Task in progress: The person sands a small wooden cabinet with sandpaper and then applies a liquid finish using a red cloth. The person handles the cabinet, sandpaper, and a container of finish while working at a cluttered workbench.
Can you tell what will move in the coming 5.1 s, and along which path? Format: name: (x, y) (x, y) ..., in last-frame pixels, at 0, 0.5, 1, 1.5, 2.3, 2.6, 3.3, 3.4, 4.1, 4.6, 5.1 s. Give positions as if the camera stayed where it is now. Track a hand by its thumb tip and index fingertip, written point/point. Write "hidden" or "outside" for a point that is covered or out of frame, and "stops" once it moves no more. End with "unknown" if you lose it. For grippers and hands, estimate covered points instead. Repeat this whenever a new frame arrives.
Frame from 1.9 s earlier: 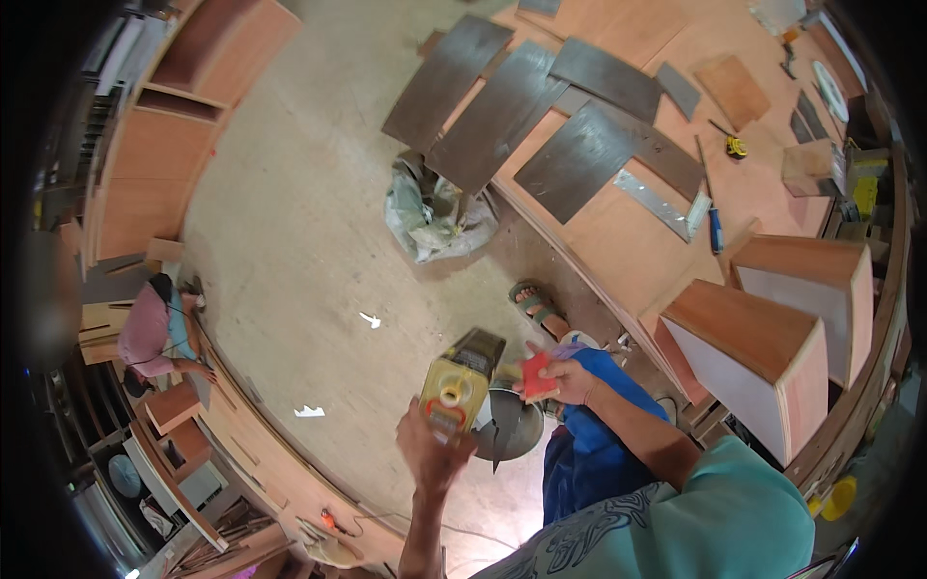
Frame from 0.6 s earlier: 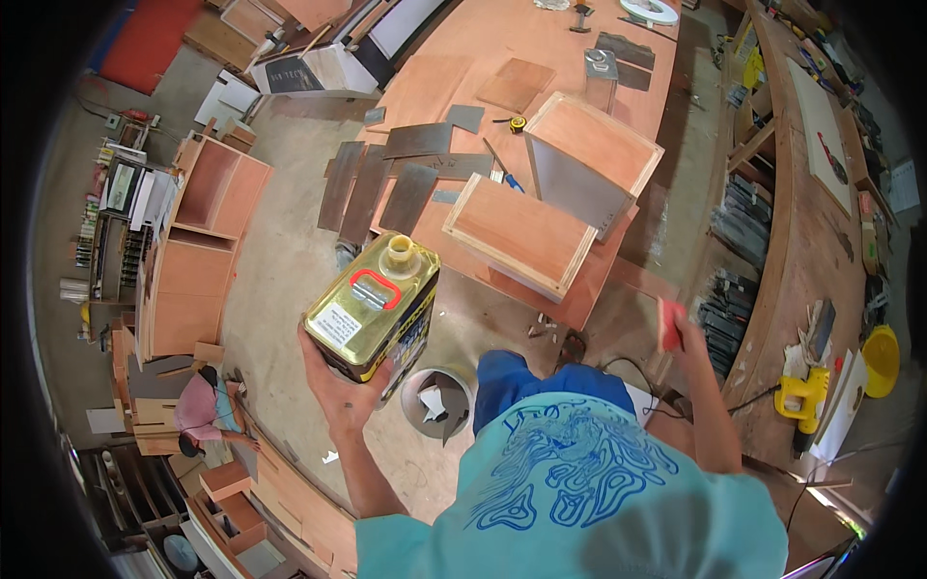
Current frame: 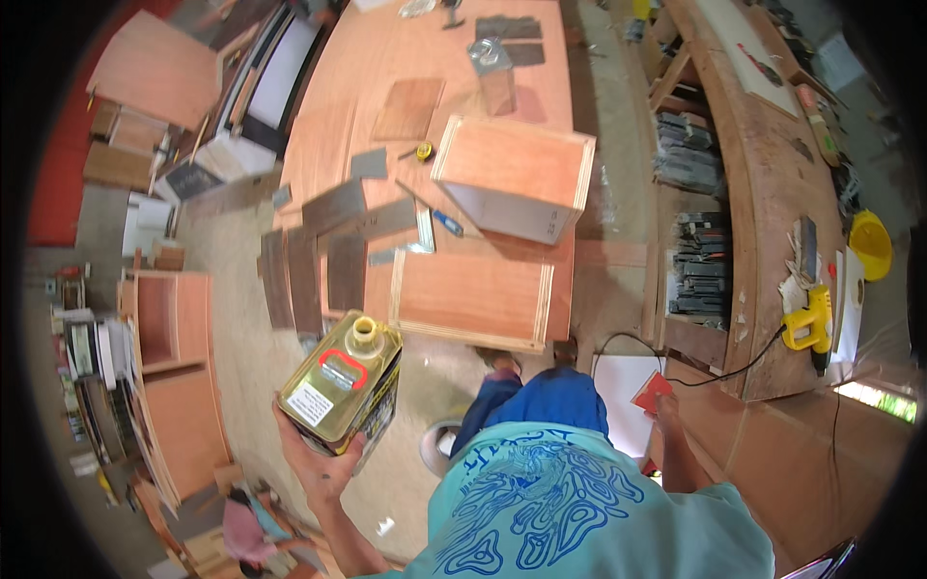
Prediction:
gold and black metal can: (345, 388) (334, 320) (325, 316) (331, 308) (332, 298) (333, 298) (329, 296) (330, 297) (334, 289) (339, 285) (336, 326)
flat red spreader: (653, 394) (631, 412) (630, 398) (617, 414) (614, 408) (616, 408) (606, 402) (604, 404) (604, 400) (603, 405) (611, 396)
left hand: (356, 440)/(274, 395) (328, 377)/(273, 314) (301, 358)/(278, 279) (304, 348)/(286, 265) (306, 337)/(292, 248) (308, 337)/(296, 250) (298, 336)/(295, 246) (297, 335)/(295, 245) (305, 329)/(297, 239) (309, 325)/(304, 237) (310, 365)/(306, 285)
right hand: (658, 392)/(659, 387) (635, 410)/(642, 408) (633, 399)/(641, 397) (620, 411)/(630, 410) (616, 405)/(622, 402) (618, 407)/(626, 405) (609, 401)/(618, 401) (607, 402)/(615, 402) (607, 399)/(616, 396) (607, 404)/(608, 400) (615, 393)/(617, 390)

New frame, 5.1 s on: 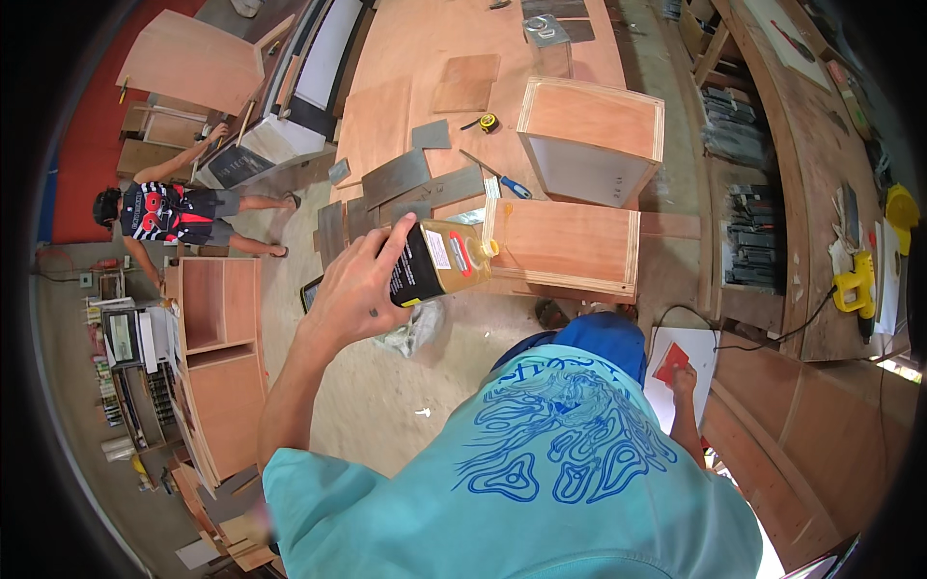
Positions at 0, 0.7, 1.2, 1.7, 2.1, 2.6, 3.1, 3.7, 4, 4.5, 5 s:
gold and black metal can: (437, 261) (417, 286) (424, 268) (426, 261) (433, 251) (432, 243) (443, 227) (436, 235) (404, 251) (400, 269) (370, 267)
flat red spreader: (672, 365) (677, 358) (670, 359) (672, 363) (670, 362) (667, 363) (665, 363) (667, 361) (705, 306) (573, 184) (537, 214)
left hand: (403, 304)/(409, 216) (396, 328)/(399, 240) (397, 318)/(394, 227) (395, 308)/(403, 221) (398, 298)/(405, 211) (398, 290)/(408, 204) (402, 273)/(409, 186) (400, 280)/(406, 194) (398, 294)/(393, 209) (399, 309)/(364, 225) (401, 300)/(355, 231)
right hand: (677, 362)/(677, 359) (678, 354)/(680, 352) (674, 356)/(676, 354) (675, 360)/(682, 359) (671, 359)/(679, 358) (669, 361)/(677, 358) (669, 361)/(674, 360) (670, 360)/(676, 358) (707, 310)/(711, 302) (586, 198)/(584, 181) (548, 227)/(544, 211)

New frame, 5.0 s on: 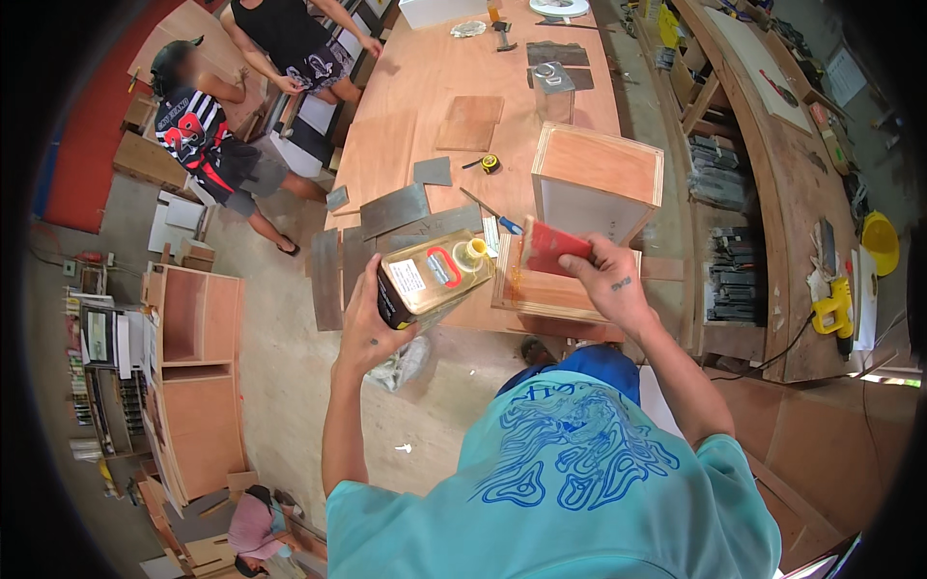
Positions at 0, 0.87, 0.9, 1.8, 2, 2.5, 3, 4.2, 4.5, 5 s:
gold and black metal can: (432, 278) (443, 279) (445, 287) (460, 311) stops
flat red spreader: (555, 249) (594, 294) (589, 291) (572, 266) (548, 259) (534, 275) (534, 267) (661, 254) (649, 224) (631, 244)
left hand: (414, 325)/(375, 253) (476, 307)/(436, 302) (479, 309)/(441, 306) (516, 422)/(503, 423) (558, 464)/(548, 462) (566, 451)/(558, 449) (524, 435)/(518, 434) (564, 452)/(558, 449) (537, 471)/(536, 468) (522, 490)/(515, 485)
right hand: (565, 261)/(561, 246) (620, 306)/(593, 292) (618, 303)/(591, 290) (596, 269)/(578, 267) (573, 262)/(552, 263) (561, 276)/(537, 278) (561, 265)/(541, 269) (672, 260)/(659, 245) (649, 222)/(640, 209) (639, 241)/(631, 238)

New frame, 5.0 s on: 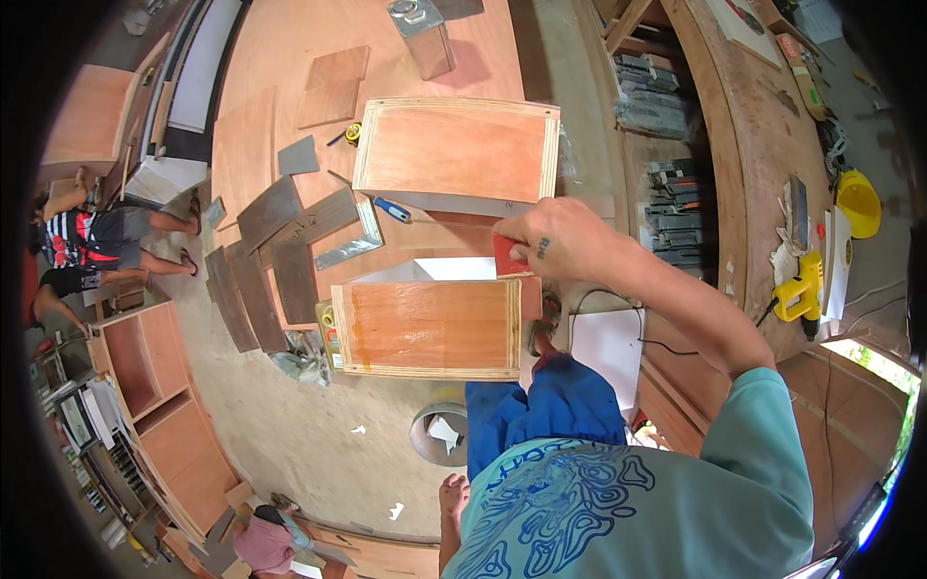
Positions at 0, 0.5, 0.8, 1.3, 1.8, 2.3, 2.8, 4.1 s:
flat red spreader: (513, 253) (500, 379) (468, 344) (370, 341) (464, 340) (495, 359) (407, 336) (526, 295)
left hand: (464, 476)/(457, 468) (454, 470)/(453, 466) (458, 478)/(452, 473) (493, 436)/(487, 431) (513, 438)/(507, 434) (489, 425)/(482, 421) (441, 433)/(440, 422) (360, 403)/(356, 395)
right hand: (525, 249)/(514, 243) (540, 400)/(510, 375) (498, 383)/(470, 363) (404, 344)/(379, 345) (497, 343)/(473, 347) (504, 353)/(482, 334) (426, 334)/(400, 323) (541, 301)/(529, 289)

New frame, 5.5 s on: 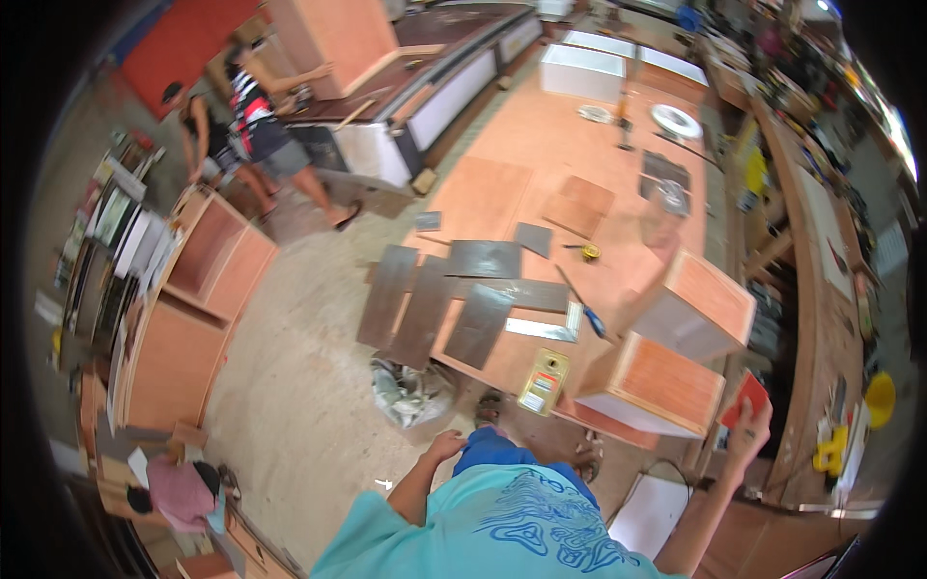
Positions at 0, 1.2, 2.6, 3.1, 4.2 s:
flat red spreader: (746, 401) (664, 353) (633, 370) (593, 396) (766, 426)
left hand: (467, 442)/(459, 435) (410, 402)/(412, 405) (410, 391)/(413, 393) (414, 396)/(418, 399) (554, 427)/(514, 400)
right hand: (750, 397)/(757, 390) (664, 359)/(663, 367) (642, 378)/(646, 366) (604, 410)/(603, 399) (764, 435)/(763, 433)

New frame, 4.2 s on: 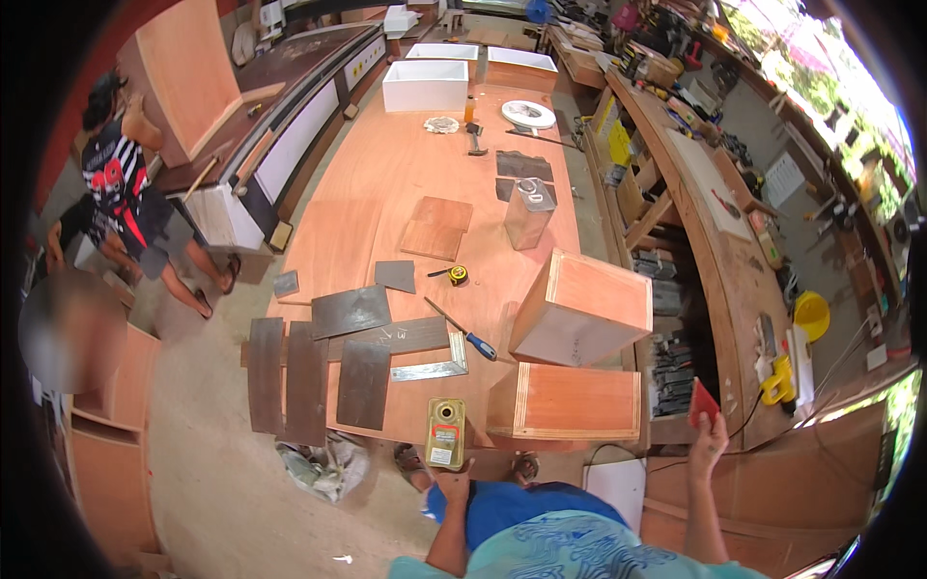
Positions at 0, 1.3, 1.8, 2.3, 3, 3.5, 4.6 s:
gold and black metal can: (446, 434) (558, 434) (547, 403) (554, 401) (550, 398) (542, 391) (519, 418)
flat red spreader: (702, 404) (656, 471) (646, 504) (641, 500) (638, 501) (638, 500) (565, 377)
left hand: (477, 463)/(426, 449) (452, 468)/(462, 389) (461, 435)/(478, 347) (468, 431)/(492, 340) (469, 427)/(499, 336) (462, 425)/(487, 333) (433, 435)/(430, 361)
right hand: (704, 413)/(702, 410) (656, 473)/(654, 476) (644, 507)/(647, 506) (641, 503)/(642, 504) (638, 505)/(638, 506) (637, 503)/(639, 503) (568, 384)/(566, 368)

